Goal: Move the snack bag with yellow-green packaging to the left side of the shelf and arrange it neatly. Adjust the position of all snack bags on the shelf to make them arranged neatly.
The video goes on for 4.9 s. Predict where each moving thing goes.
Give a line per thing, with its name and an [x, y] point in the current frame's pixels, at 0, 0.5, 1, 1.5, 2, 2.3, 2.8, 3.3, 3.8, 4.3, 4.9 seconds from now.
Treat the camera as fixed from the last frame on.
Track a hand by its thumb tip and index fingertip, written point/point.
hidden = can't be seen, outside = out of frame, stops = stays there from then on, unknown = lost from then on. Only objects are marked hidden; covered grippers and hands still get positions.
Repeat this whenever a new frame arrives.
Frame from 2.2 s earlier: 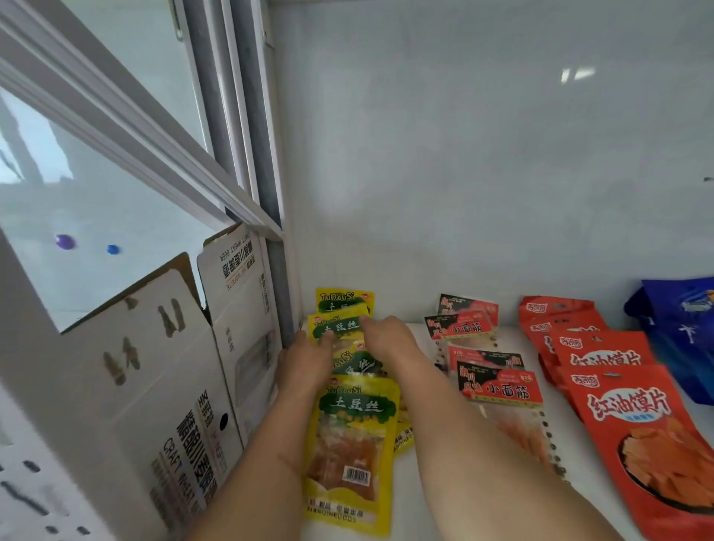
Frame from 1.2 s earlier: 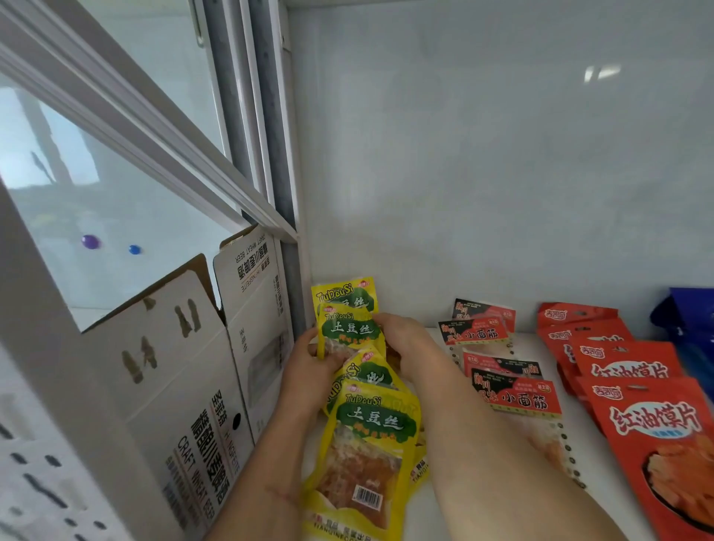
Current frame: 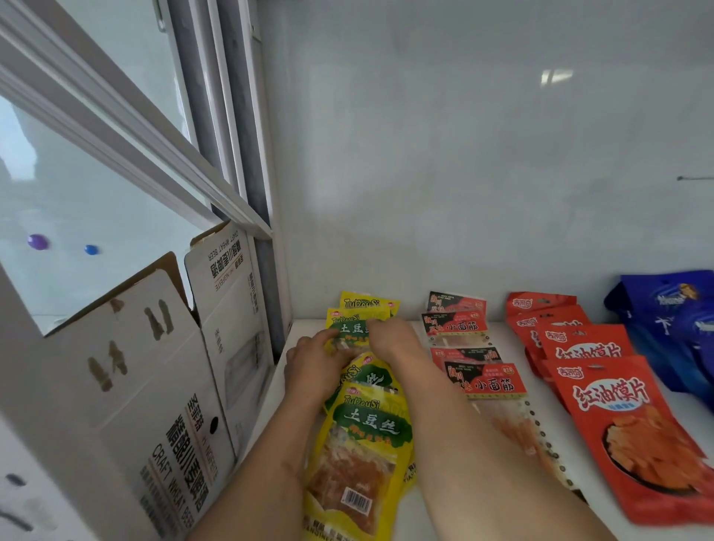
yellow-green snack bag: [357, 463] [357, 463] [364, 480] [339, 467] [360, 430] [368, 433] [358, 434] [357, 438] [371, 427] [371, 432] [350, 425]
yellow-green snack bag: [370, 374] [357, 409] [370, 429] [403, 454] [358, 368] [347, 367] [359, 346] [353, 351] [340, 349] [337, 348] [354, 344]
yellow-green snack bag: [354, 328] [362, 333] [362, 333] [362, 333] [362, 333] [362, 333] [362, 333] [351, 325] [337, 326] [341, 324] [361, 321]
yellow-green snack bag: [368, 303] [368, 303] [368, 303] [368, 303] [368, 303] [368, 303] [368, 303] [368, 303] [354, 306] stops
stack of clear snack packets with red-black tops: [485, 377] [485, 377] [485, 377] [485, 377] [485, 377] [485, 377] [485, 377] [485, 377] [485, 377] [485, 377] [475, 389]
left hand: [357, 344]/[338, 329] [355, 376]/[319, 364] [375, 460]/[311, 400] [328, 433]/[290, 393] [348, 405]/[311, 369] [357, 407]/[327, 384] [349, 336]/[312, 334] [341, 338]/[306, 334] [374, 405]/[340, 364] [372, 405]/[342, 366] [469, 401]/[431, 363]
right hand: [376, 323]/[376, 334] [381, 353]/[390, 360] [393, 372]/[400, 386] [383, 372]/[381, 382] [394, 342]/[382, 367] [378, 344]/[402, 350] [374, 331]/[400, 324] [365, 316]/[388, 310] [343, 314]/[357, 313] [347, 322]/[365, 311] [465, 347]/[476, 325]

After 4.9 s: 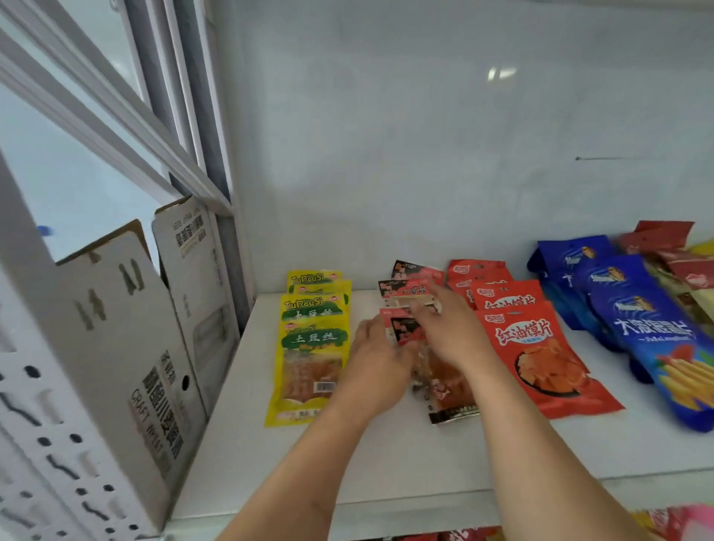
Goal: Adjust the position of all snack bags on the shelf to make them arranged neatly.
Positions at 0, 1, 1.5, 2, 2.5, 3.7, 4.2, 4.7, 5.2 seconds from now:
left hand: [409, 341]/[380, 317] [422, 321]/[378, 306] [418, 320]/[375, 308] [466, 354]/[423, 318] [455, 356]/[413, 326] [474, 330]/[415, 294] [521, 292]/[492, 309] [515, 281]/[483, 296] [512, 287]/[473, 304]
right hand: [406, 299]/[417, 284] [423, 290]/[427, 292] [414, 289]/[416, 297] [397, 270]/[405, 267] [388, 268]/[393, 297] [514, 293]/[519, 276] [515, 295]/[517, 300] [522, 265]/[519, 280] [516, 272]/[505, 293]

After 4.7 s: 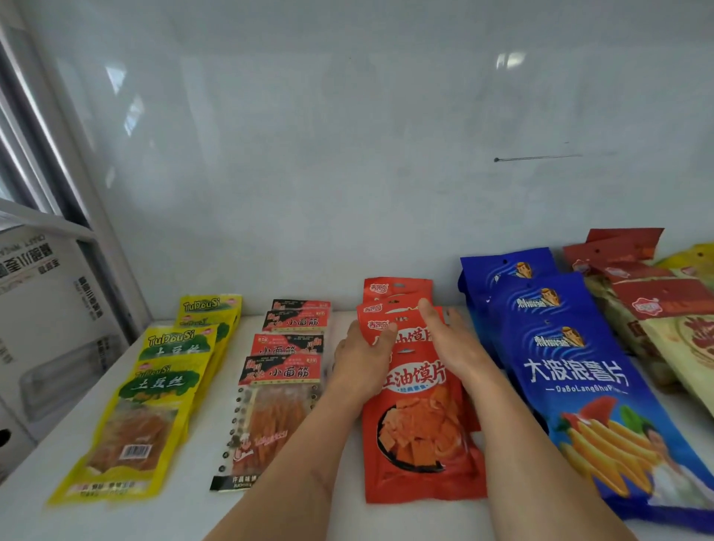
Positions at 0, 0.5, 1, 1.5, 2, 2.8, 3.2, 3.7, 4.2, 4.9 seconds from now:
stack of blue chip bags: [571, 377] [571, 377] [571, 377] [571, 377] [571, 377] [560, 379] [548, 376] [544, 381] [558, 376] [547, 375]
left hand: [401, 313]/[382, 326] [401, 320]/[378, 333] [419, 368]/[378, 326] [454, 418]/[417, 364] [439, 414]/[413, 366] [570, 362]/[488, 340] [582, 366]/[507, 350] [542, 336]/[508, 332] [651, 396]/[578, 346] [627, 402]/[551, 353]
right hand: [417, 291]/[437, 303] [419, 298]/[419, 319] [407, 288]/[435, 279] [384, 300]/[392, 313] [384, 317]/[402, 312] [584, 324]/[595, 303] [574, 338]/[586, 335] [552, 310]/[558, 316] [520, 278]/[523, 253] [496, 298]/[496, 288]

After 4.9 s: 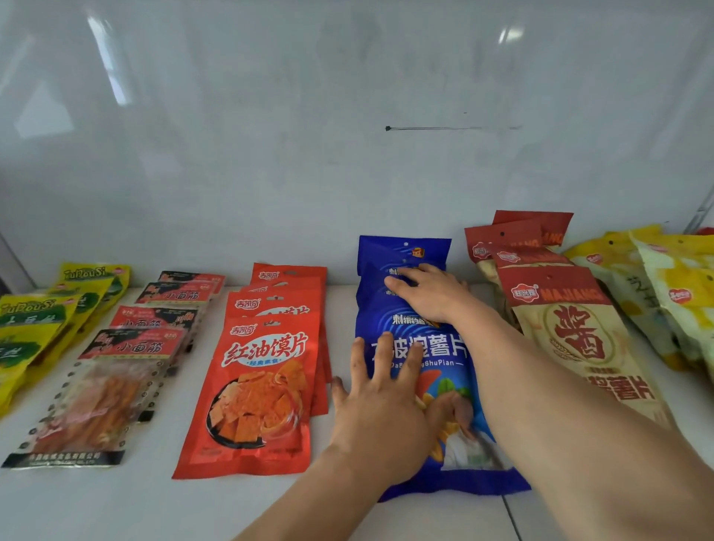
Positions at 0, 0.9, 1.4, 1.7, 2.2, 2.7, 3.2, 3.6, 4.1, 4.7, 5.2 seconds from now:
stack of blue chip bags: [426, 359] [429, 372] [409, 365] stops
stack of beige and dark red chip bags: [575, 329] [575, 329] [579, 357] [569, 355] [575, 358] [577, 356] [592, 351] [573, 348] [605, 351] [602, 356] [626, 365]
left hand: [456, 390]/[418, 338] [477, 363]/[417, 306] [619, 335]/[537, 314] [576, 299]/[509, 303] [572, 297]/[530, 301] [572, 278]/[523, 282] [651, 358]/[579, 309] [618, 361]/[559, 316] [619, 356]/[557, 303] [607, 347]/[539, 307] [608, 337]/[524, 300]
right hand: [386, 279]/[399, 268] [523, 259]/[521, 237] [589, 308]/[570, 315] [604, 267]/[573, 284] [582, 276]/[553, 286] [593, 276]/[563, 281] [529, 247]/[525, 231] [509, 264]/[509, 255] [592, 237]/[574, 231] [619, 304]/[586, 300] [634, 312]/[607, 317]

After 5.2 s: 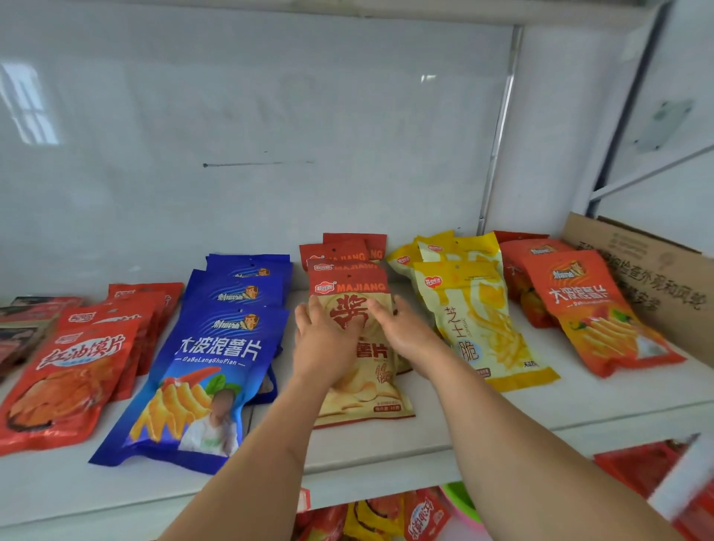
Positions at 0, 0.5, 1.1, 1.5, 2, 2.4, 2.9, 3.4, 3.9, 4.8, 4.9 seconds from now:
stack of beige and dark red chip bags: [359, 332] [353, 334] [352, 334] [342, 329] stops
stack of yellow cheese crisp bags: [471, 310] [471, 310] [471, 310] [471, 310] [482, 319] [481, 320] [479, 325] [480, 322] [469, 327] [475, 326] [467, 324]
left hand: [359, 314]/[312, 293] [336, 253]/[311, 274] [335, 255]/[320, 265] [426, 275]/[396, 252] [466, 308]/[437, 296] [461, 298]/[446, 297] [463, 289]/[453, 295] [442, 245]/[442, 268] [432, 258]/[422, 280] [511, 317]/[468, 294] [496, 321]/[463, 292]
right hand: [366, 293]/[368, 300] [377, 251]/[391, 268] [371, 245]/[372, 262] [438, 234]/[437, 235] [479, 275]/[483, 273] [481, 264]/[474, 268] [477, 274]/[473, 273] [480, 269]/[483, 263] [471, 276]/[472, 271] [438, 256]/[444, 248] [432, 263]/[438, 257]

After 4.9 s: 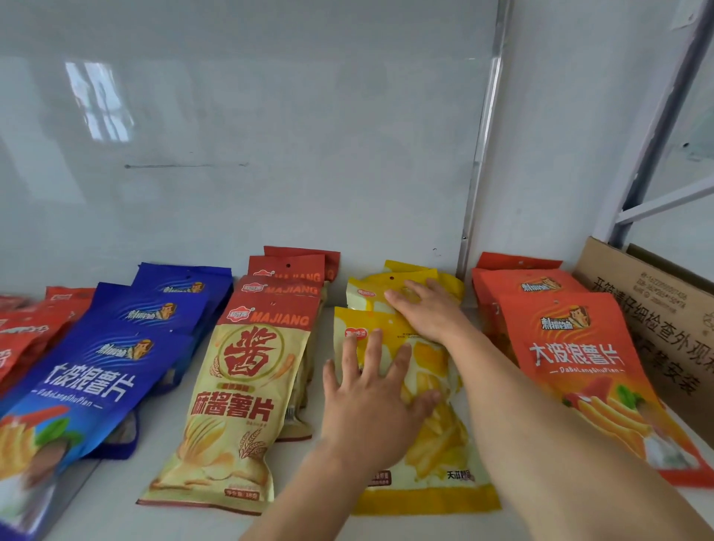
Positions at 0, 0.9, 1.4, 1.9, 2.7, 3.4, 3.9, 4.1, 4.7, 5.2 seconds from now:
stack of yellow cheese crisp bags: [413, 377] [397, 372] [381, 380] stops
stack of orange chip bags: [578, 357] [578, 357] [568, 368] [543, 374] [537, 374] [546, 374] [538, 370] [536, 369] [535, 366] [530, 366]
left hand: [434, 385]/[406, 337] [422, 384]/[398, 342] [512, 326]/[445, 281] [562, 334]/[515, 331] [534, 313]/[503, 300] [573, 334]/[516, 288] [592, 380]/[537, 333] [593, 381]/[535, 335] [594, 378]/[533, 330] [562, 355]/[482, 323]
right hand: [385, 292]/[406, 282] [388, 293]/[409, 273] [581, 275]/[587, 257] [566, 322]/[585, 321] [558, 315]/[578, 302] [538, 273]/[556, 259] [510, 288]/[511, 275] [507, 292]/[509, 275] [536, 274]/[543, 270] [556, 312]/[553, 312]

